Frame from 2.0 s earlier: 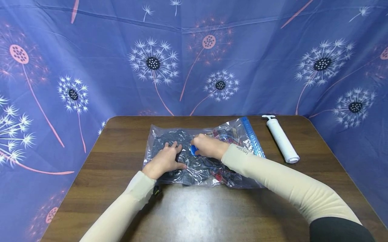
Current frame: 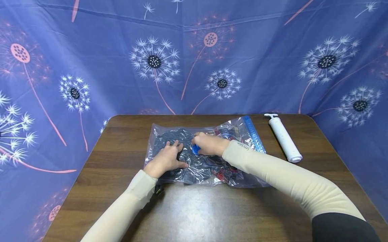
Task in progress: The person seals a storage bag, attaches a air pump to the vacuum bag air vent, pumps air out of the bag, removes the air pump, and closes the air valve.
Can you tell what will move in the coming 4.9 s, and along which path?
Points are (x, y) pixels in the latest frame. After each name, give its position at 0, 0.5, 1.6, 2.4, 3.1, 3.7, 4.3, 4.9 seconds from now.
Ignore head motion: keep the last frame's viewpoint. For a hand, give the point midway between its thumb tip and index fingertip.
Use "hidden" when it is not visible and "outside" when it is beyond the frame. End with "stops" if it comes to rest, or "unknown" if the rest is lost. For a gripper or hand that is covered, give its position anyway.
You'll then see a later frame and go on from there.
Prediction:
left hand: (188, 155) (189, 155) (189, 155) (189, 155) (189, 155) (189, 155) (192, 169) (192, 165)
right hand: (198, 151) (200, 150) (199, 150) (199, 151) (199, 151) (199, 150) (215, 163) (225, 157)

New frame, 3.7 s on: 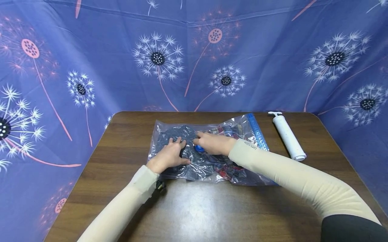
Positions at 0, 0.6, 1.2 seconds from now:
left hand: (192, 152) (195, 167) (195, 163)
right hand: (202, 148) (217, 161) (228, 155)

